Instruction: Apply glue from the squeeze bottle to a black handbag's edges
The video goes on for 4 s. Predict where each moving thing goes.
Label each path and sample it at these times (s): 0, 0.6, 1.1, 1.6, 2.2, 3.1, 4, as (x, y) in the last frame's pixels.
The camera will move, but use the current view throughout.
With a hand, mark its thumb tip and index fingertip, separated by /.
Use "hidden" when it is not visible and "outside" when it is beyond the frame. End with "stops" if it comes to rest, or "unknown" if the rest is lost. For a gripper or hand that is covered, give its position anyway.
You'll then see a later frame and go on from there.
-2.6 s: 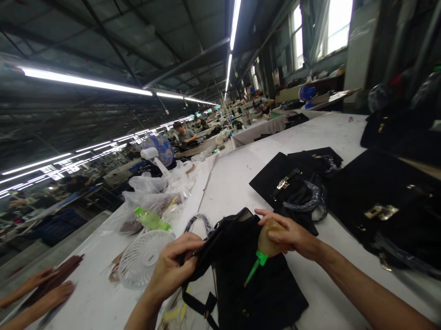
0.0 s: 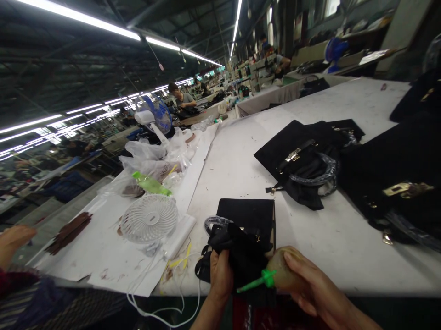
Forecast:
glue squeeze bottle with green nozzle: (284, 272) (274, 269) (303, 259) (274, 249) (265, 226) (272, 225) (284, 224)
left hand: (228, 242)/(231, 241) (228, 244)/(233, 244) (221, 246)/(222, 239) (227, 247)/(228, 240) (243, 246)/(219, 234) (251, 248)/(229, 230) (223, 239)/(216, 228)
right hand: (284, 253)/(278, 264) (272, 253)/(260, 260) (300, 244)/(284, 240) (273, 234)/(259, 233) (261, 213)/(253, 213) (268, 213)/(261, 213) (280, 212)/(273, 207)

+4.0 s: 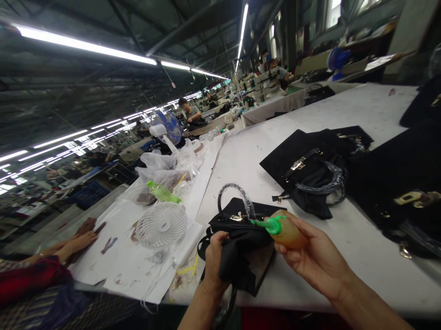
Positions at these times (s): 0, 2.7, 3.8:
black handbag with gold clasp: (241, 246) (251, 260) hidden
glue squeeze bottle with green nozzle: (288, 231) (348, 245) (341, 240)
left hand: (230, 246)/(223, 235) (271, 219)/(270, 215) unknown
right hand: (283, 219)/(277, 215) (346, 240)/(349, 235) (338, 239)/(337, 231)

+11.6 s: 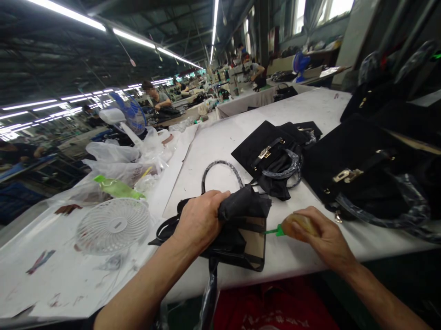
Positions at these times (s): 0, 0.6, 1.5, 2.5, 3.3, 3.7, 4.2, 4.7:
black handbag with gold clasp: (224, 234) (226, 234) (226, 237) (225, 239) (225, 240) (225, 247) (225, 247) (221, 240)
glue squeeze bottle with green nozzle: (298, 226) (299, 225) (299, 228) (301, 248) (302, 242) (301, 260) (306, 259) (300, 244)
left hand: (221, 209)/(233, 201) (221, 212)/(233, 201) (220, 216)/(233, 202) (221, 216)/(229, 196) (221, 220)/(229, 198) (219, 223)/(228, 201) (218, 226)/(227, 207) (210, 215)/(214, 217)
right hand: (292, 224)/(291, 218) (293, 219)/(293, 217) (295, 228)/(293, 222) (298, 243)/(294, 236) (299, 246)/(296, 237) (300, 253)/(297, 247) (304, 260)/(299, 251) (297, 245)/(294, 235)

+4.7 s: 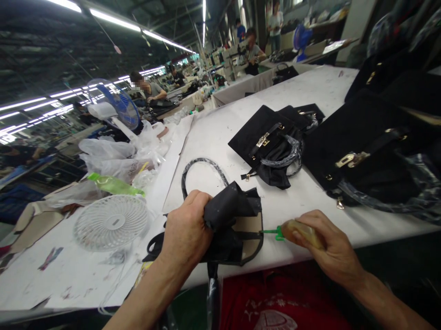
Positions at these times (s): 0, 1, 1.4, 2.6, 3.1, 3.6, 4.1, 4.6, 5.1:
black handbag with gold clasp: (217, 234) (227, 244) (230, 244) hidden hidden (230, 244) (228, 251) stops
glue squeeze bottle with green nozzle: (300, 234) (302, 221) (304, 220) (303, 230) (304, 225) (309, 228) (305, 252) (308, 260) (310, 265)
left hand: (205, 209)/(210, 211) (215, 241)/(224, 246) (215, 247)/(225, 241) unknown
right hand: (297, 234)/(294, 225) (298, 216)/(298, 211) (298, 215)/(297, 210) (296, 225)/(294, 222) (297, 223)/(295, 220) (305, 224)/(302, 219) (297, 243)/(294, 236) (305, 255)/(302, 248) (312, 270)/(308, 259)

